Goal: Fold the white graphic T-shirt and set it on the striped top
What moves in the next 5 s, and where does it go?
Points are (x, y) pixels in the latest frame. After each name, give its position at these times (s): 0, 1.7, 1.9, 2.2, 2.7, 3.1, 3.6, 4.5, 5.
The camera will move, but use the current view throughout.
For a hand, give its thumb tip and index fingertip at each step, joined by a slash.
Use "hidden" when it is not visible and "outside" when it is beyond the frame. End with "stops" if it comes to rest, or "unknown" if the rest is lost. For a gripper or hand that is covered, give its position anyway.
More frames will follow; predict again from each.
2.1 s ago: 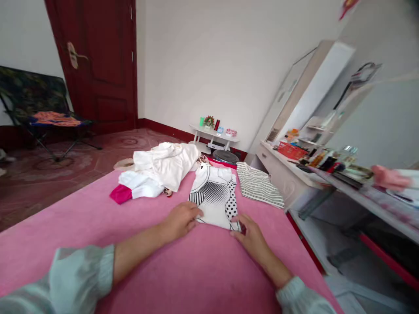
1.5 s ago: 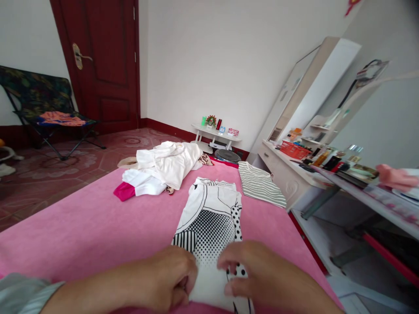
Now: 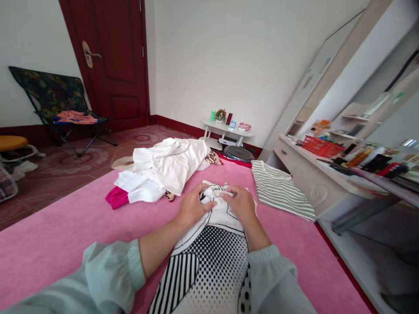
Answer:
left hand: (214, 203)/(208, 188) (206, 195)/(211, 186) (206, 195)/(211, 186) (206, 195)/(210, 186) (205, 195)/(211, 187) (221, 206)/(222, 192) (220, 202)/(220, 206) (222, 208)/(221, 211) (223, 213)/(222, 216)

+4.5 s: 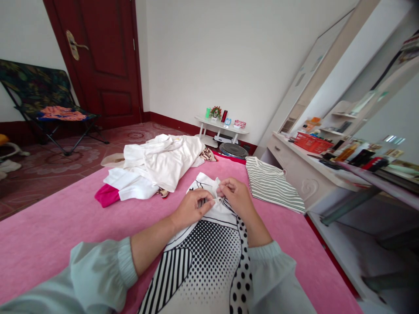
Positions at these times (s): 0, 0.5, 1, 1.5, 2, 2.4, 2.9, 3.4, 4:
white graphic T-shirt: (209, 247) (209, 247) (209, 247) (209, 246) (209, 246) (210, 250) (210, 265) (209, 270) (209, 283)
left hand: (215, 203)/(215, 206) (216, 207)/(216, 210) (217, 211)/(224, 205) (205, 196)/(214, 186) (206, 195)/(210, 185) (208, 198)/(211, 186) (178, 259)/(192, 238) outside outside/(209, 301)
right hand: (221, 188)/(218, 187) (230, 193)/(224, 189) (220, 185)/(215, 178) (240, 185)/(240, 178) (238, 188)/(242, 187) (236, 209)/(239, 194) (242, 279)/(238, 249) (249, 310)/(243, 262) (256, 309)/(249, 299)

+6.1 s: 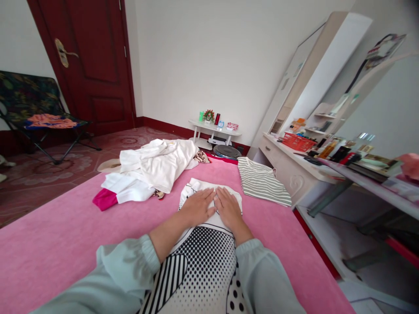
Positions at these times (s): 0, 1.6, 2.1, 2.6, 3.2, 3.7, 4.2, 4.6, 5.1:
white graphic T-shirt: (205, 249) (192, 249) (183, 218) (215, 237) (213, 241) stops
left hand: (217, 208)/(217, 193) (173, 281)/(176, 224) (171, 224)/(184, 198) outside (194, 183)/(186, 179) (196, 184)/(200, 177) (220, 210)/(223, 199) (213, 188)/(215, 173) (210, 188)/(217, 186)
right hand: (216, 197)/(215, 189) (173, 204)/(188, 204) (212, 158)/(211, 159) (260, 208)/(261, 199) (231, 218)/(224, 214) (219, 227)/(212, 216) (230, 218)/(224, 217) stops

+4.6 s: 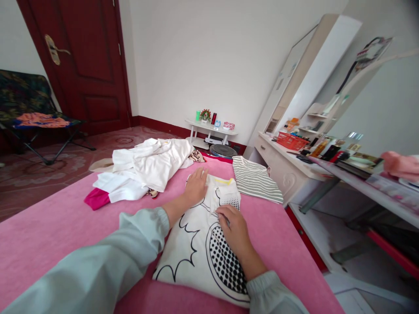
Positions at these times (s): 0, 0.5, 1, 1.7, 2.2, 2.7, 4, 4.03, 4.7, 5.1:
left hand: (206, 187)/(208, 171) (204, 186)/(211, 185) (207, 204)/(213, 194) stops

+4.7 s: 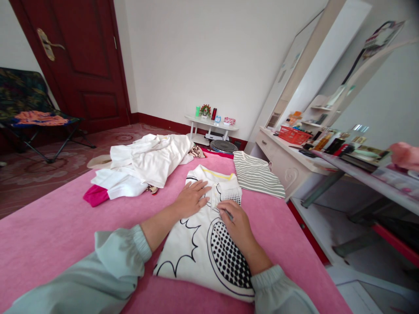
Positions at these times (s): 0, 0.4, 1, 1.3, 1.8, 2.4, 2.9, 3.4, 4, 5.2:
right hand: (223, 211)/(217, 209) (224, 211)/(217, 209) (224, 211)/(217, 209) (224, 211)/(217, 209) (223, 211)/(217, 209) (224, 211)/(217, 209) (224, 211)/(217, 209) (224, 211)/(217, 209) (224, 211)/(217, 209) (233, 205)/(233, 194)

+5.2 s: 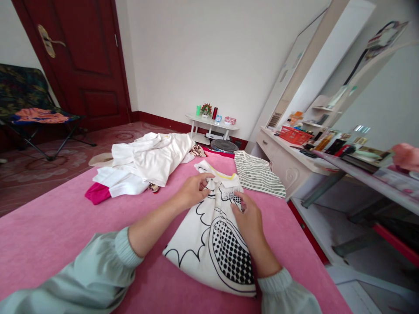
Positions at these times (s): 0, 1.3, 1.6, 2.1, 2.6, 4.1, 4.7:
white graphic T-shirt: (213, 229) (262, 169) (259, 167) (258, 171) stops
left hand: (211, 192)/(214, 178) (202, 191)/(207, 187) (202, 191)/(207, 187) (203, 190)/(208, 187) (203, 190)/(207, 187) (208, 211)/(207, 197) (146, 174)/(140, 161)
right hand: (234, 204)/(235, 193) (267, 153)/(263, 145) (259, 157)/(262, 150) (273, 167)/(275, 163) (254, 174)/(251, 179) (233, 211)/(236, 202) (238, 210)/(235, 205)

